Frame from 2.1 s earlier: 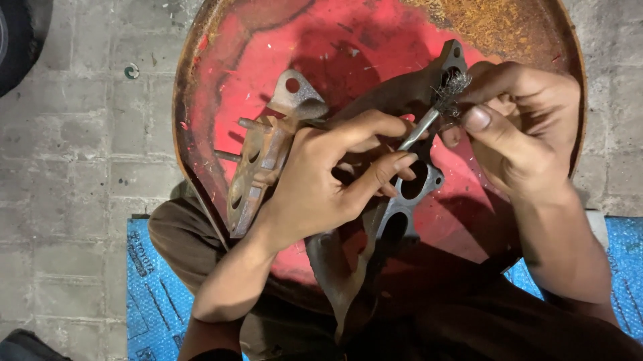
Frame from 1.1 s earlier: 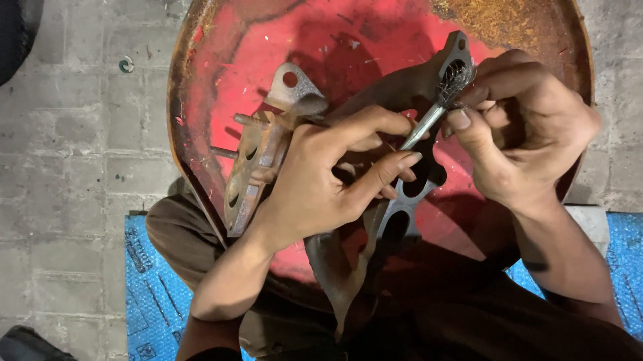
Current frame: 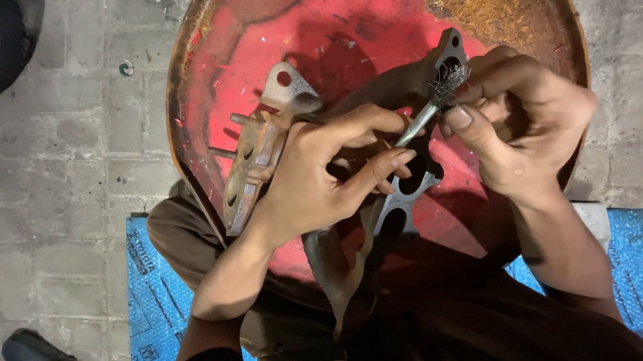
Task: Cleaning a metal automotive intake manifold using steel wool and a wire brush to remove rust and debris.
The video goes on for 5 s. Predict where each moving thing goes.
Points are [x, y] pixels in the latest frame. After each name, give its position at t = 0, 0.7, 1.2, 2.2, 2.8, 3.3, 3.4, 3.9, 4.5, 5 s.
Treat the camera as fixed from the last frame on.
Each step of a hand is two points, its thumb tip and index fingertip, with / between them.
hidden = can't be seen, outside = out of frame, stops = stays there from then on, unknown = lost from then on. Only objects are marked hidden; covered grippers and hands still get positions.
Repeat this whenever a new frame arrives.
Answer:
right hand: [448, 113]/[469, 101] [449, 111]/[473, 104] [445, 126]/[486, 96] [441, 110]/[478, 92] [444, 115]/[473, 95] [454, 114]/[482, 100] [450, 115]/[480, 100] [442, 117]/[479, 98] [431, 122]/[475, 101] [456, 100]/[479, 96]

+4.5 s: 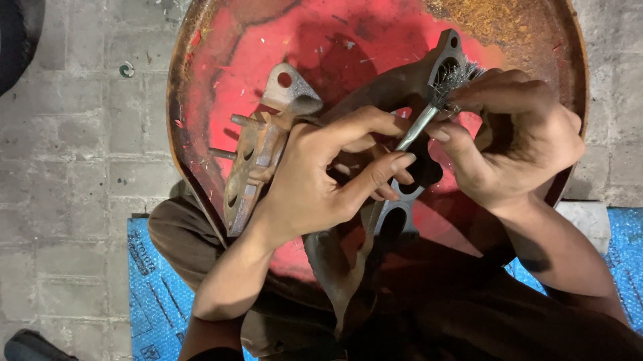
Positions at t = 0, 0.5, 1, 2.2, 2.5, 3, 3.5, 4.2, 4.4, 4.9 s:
metal rod with steel wool tip: [427, 114] [424, 113] [428, 114] [424, 114] [424, 116] [423, 114] [415, 112] stops
right hand: [429, 122]/[473, 101] [454, 101]/[477, 96] [459, 95]/[483, 96] [463, 93]/[477, 97] [458, 95]/[482, 91] [451, 102]/[474, 98] [435, 104]/[468, 98] [446, 94]/[471, 89] [448, 96]/[474, 93] [444, 109]/[461, 98]

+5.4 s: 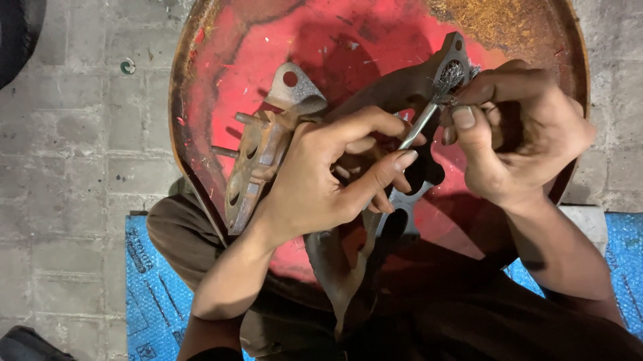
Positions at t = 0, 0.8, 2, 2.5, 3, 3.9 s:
left hand: [409, 166]/[410, 146] [408, 161]/[409, 139] [404, 155]/[406, 141] [406, 159]/[408, 142] [403, 155]/[405, 144] [405, 149]/[407, 135]
right hand: [458, 103]/[480, 97] [444, 112]/[463, 105] [462, 98]/[478, 96] [431, 123]/[446, 118] [453, 120]/[476, 119] [457, 97]/[477, 91]

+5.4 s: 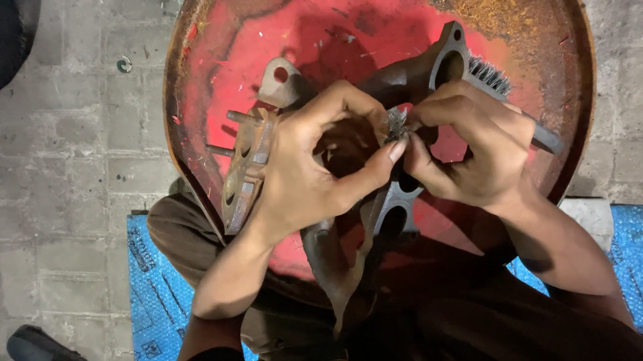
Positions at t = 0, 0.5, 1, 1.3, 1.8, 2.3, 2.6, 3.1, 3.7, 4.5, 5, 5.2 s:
metal rod with steel wool tip: [395, 128] [389, 122] [389, 116] [392, 116] [389, 115] [388, 116] [386, 117] [384, 121] [390, 123] [394, 124] [393, 121] [390, 118]
left hand: [396, 150]/[385, 130] [389, 143]/[373, 120] [396, 136]/[389, 91] [397, 142]/[391, 81] [396, 138]/[390, 86] [395, 138]/[391, 83] [395, 141]/[395, 81] [393, 134]/[391, 75] [392, 135]/[395, 82] [389, 142]/[401, 95] [387, 139]/[400, 99] [390, 139]/[393, 84]
right hand: [407, 136]/[418, 118] [408, 128]/[424, 114] [410, 126]/[428, 113] [416, 120]/[433, 106] [417, 121]/[433, 110] [422, 127]/[440, 110] [427, 131]/[439, 108] [405, 174]/[431, 113] [395, 133]/[428, 108] [407, 120]/[435, 108] [403, 122]/[427, 113] [405, 121]/[424, 107]

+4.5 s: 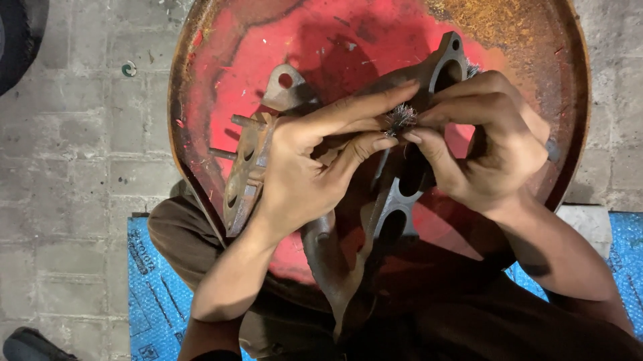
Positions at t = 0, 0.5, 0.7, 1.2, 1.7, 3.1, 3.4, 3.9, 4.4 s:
left hand: [390, 144]/[402, 99] [388, 142]/[401, 102] [391, 141]/[395, 88] [391, 139]/[386, 90] [399, 144]/[392, 99] [392, 138]/[390, 93] stops
right hand: [408, 124]/[435, 112] [403, 126]/[427, 116] [406, 125]/[424, 111] [401, 136]/[418, 121] [412, 127]/[415, 128] [417, 131]/[429, 124] [408, 160]/[430, 120] [403, 143]/[424, 125] [411, 135]/[433, 120]

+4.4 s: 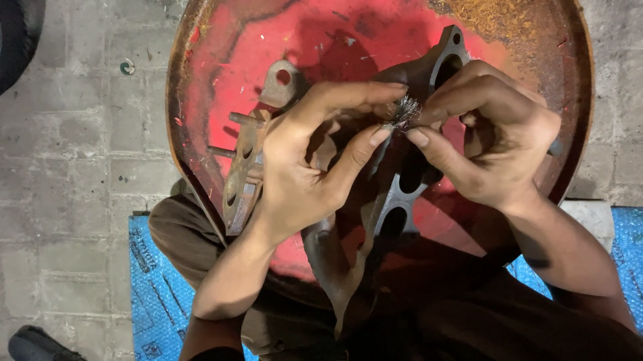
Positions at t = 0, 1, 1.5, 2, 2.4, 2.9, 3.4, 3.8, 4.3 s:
metal rod with steel wool tip: [397, 123] [401, 120] [401, 120] [400, 123] [402, 127] [402, 126] [406, 121] [409, 127] [410, 130]
left hand: [388, 133]/[386, 92] [392, 135]/[384, 86] [395, 135]/[387, 91] [398, 140]/[380, 98] [404, 150]/[396, 99] [401, 148]/[391, 105] [392, 138]/[389, 90] [391, 142]/[384, 113] [397, 144]/[388, 89]
right hand: [411, 132]/[433, 117] [411, 145]/[427, 133] [410, 143]/[429, 134] [411, 137]/[431, 118] [404, 133]/[420, 117] [409, 131]/[427, 119] [415, 129]/[434, 114] [408, 146]/[426, 125] [414, 144]/[429, 125]

